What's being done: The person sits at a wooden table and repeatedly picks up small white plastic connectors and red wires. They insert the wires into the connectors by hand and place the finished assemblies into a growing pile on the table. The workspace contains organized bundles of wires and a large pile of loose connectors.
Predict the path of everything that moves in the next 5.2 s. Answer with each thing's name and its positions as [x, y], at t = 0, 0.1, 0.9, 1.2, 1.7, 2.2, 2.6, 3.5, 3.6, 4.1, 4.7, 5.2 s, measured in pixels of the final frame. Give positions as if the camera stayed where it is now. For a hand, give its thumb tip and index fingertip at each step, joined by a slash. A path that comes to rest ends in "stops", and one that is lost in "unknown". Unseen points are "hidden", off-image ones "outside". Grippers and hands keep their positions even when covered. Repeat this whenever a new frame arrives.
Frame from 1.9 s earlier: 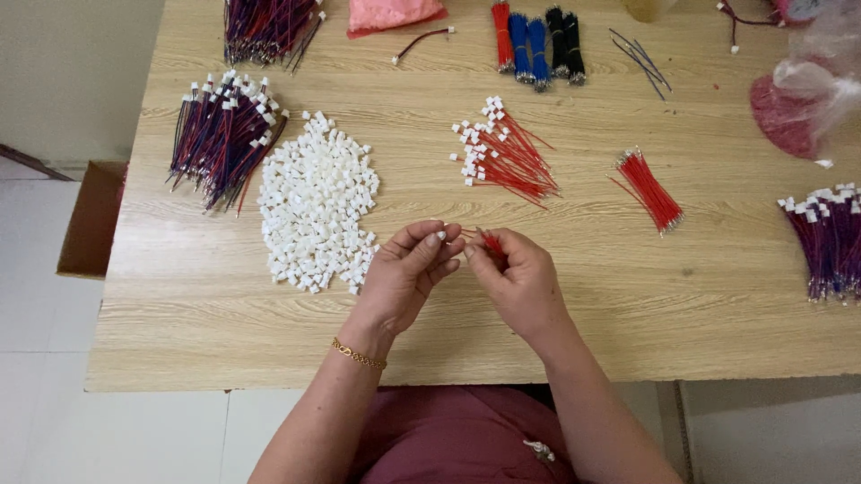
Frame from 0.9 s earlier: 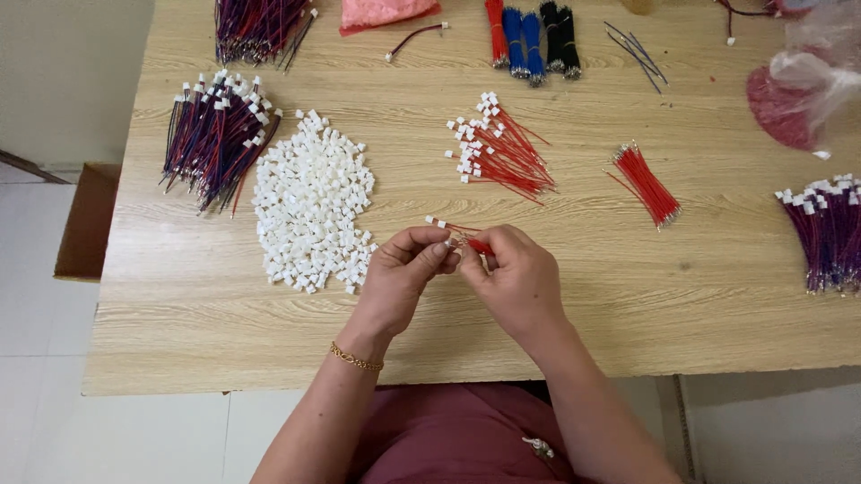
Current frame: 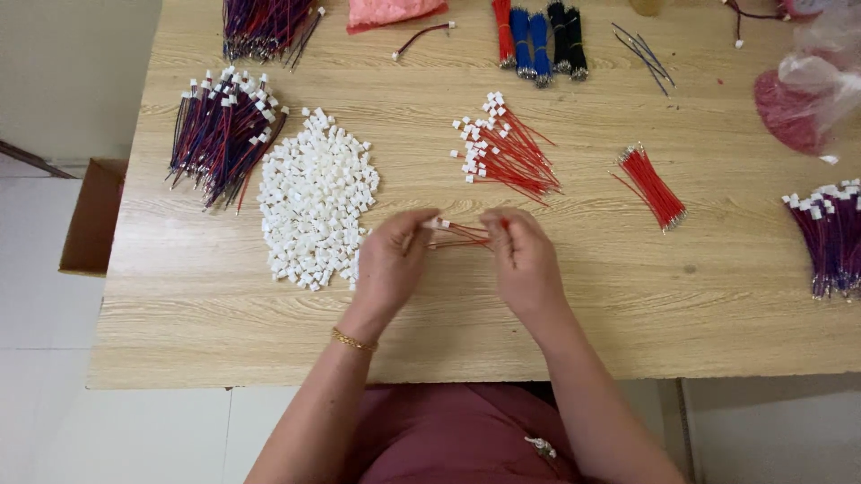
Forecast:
bunch of red wires: [504, 229] [515, 224] [481, 238] [477, 245] [480, 245] [479, 244] [475, 247] [525, 218] [523, 214] [485, 230] [477, 235] [478, 232]
small white connector: hidden hidden [376, 246] [431, 243] [436, 241] [443, 242] [442, 245] [432, 238] [432, 238] [432, 238] hidden hidden
small white connector: hidden hidden hidden hidden hidden hidden hidden hidden hidden [374, 248] [423, 222] [445, 225]
left hand: [431, 232]/[441, 214] [410, 228]/[418, 206] [393, 275]/[391, 266] [430, 246]/[433, 234] [429, 242]/[436, 231] [437, 247]/[438, 236] [443, 251]/[442, 235] [411, 238]/[414, 212] [393, 262]/[389, 223] [375, 252]/[371, 240] [426, 231]/[424, 219] [439, 225]/[446, 217]
right hand: [492, 219]/[484, 220] [503, 213]/[492, 214] [472, 236]/[471, 238] [457, 254]/[457, 245] [461, 253]/[459, 247] [460, 249]/[463, 250] [458, 250]/[466, 250] [517, 213]/[502, 211] [512, 215]/[500, 207] [481, 234]/[480, 235] [462, 241]/[462, 234] [459, 234]/[460, 231]

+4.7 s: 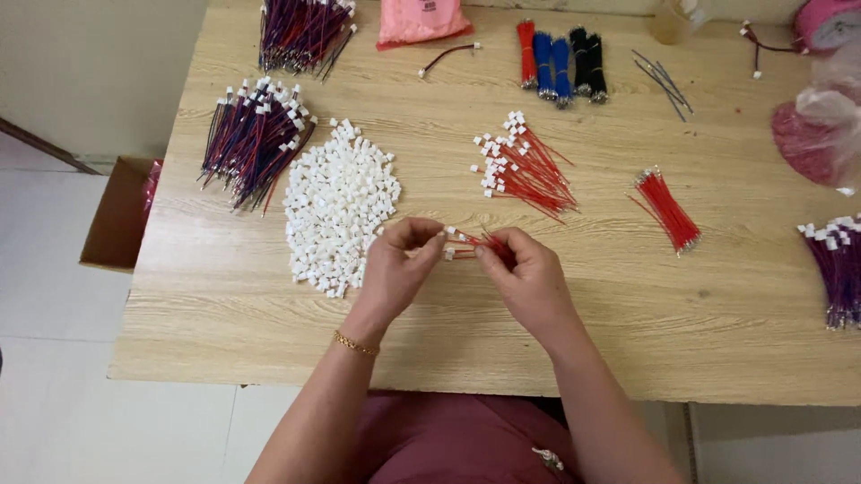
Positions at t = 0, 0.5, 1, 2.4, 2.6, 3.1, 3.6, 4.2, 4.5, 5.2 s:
bunch of red wires: [496, 247] [498, 244] [510, 230] [505, 241] [505, 242] [499, 244] [494, 237] [509, 227] [494, 244] [500, 243]
small white connector: [445, 231] [467, 235] [469, 231] [468, 232] [470, 234] [472, 239] [466, 236] [467, 244] hidden hidden
small white connector: hidden hidden hidden hidden hidden hidden hidden hidden [443, 235] [468, 242]
left hand: [446, 241]/[444, 229] [460, 236]/[467, 228] [463, 232]/[470, 229] [459, 236]/[465, 219] [461, 237]/[468, 222] [464, 240]/[468, 227] [464, 241]/[465, 225] [395, 239]/[395, 238] [439, 242]/[439, 232] [469, 243]/[469, 233]
right hand: [482, 252]/[482, 246] [480, 246]/[481, 242] [491, 230]/[490, 231] [489, 243]/[492, 249] [487, 242]/[493, 251] [483, 246]/[487, 253] [478, 239]/[482, 241] [501, 224]/[494, 221] [479, 243]/[479, 245] [480, 245]/[479, 243]

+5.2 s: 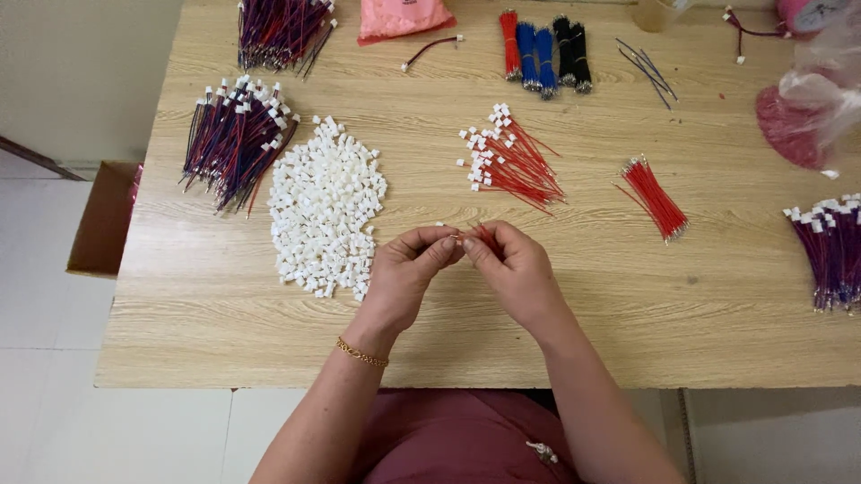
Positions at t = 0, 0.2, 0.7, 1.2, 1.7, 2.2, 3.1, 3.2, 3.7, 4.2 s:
bunch of red wires: [486, 238] [489, 235] [489, 236] [484, 242] [475, 244] [505, 220] [484, 242] stops
left hand: [455, 240]/[455, 229] [456, 238]/[456, 228] [444, 244]/[449, 224] [444, 244]/[451, 232] [446, 242]/[452, 232] [370, 227]/[365, 232] [432, 234]/[440, 220] [430, 232]/[440, 223] [438, 238]/[444, 228] [441, 240]/[445, 229]
right hand: [466, 241]/[465, 239] [465, 241]/[467, 236] [470, 245]/[471, 243] [468, 245]/[475, 247] [463, 246]/[464, 244] [497, 226]/[487, 213] [462, 247]/[463, 241] [461, 245]/[463, 241] [471, 248]/[473, 243] [472, 247]/[474, 241]

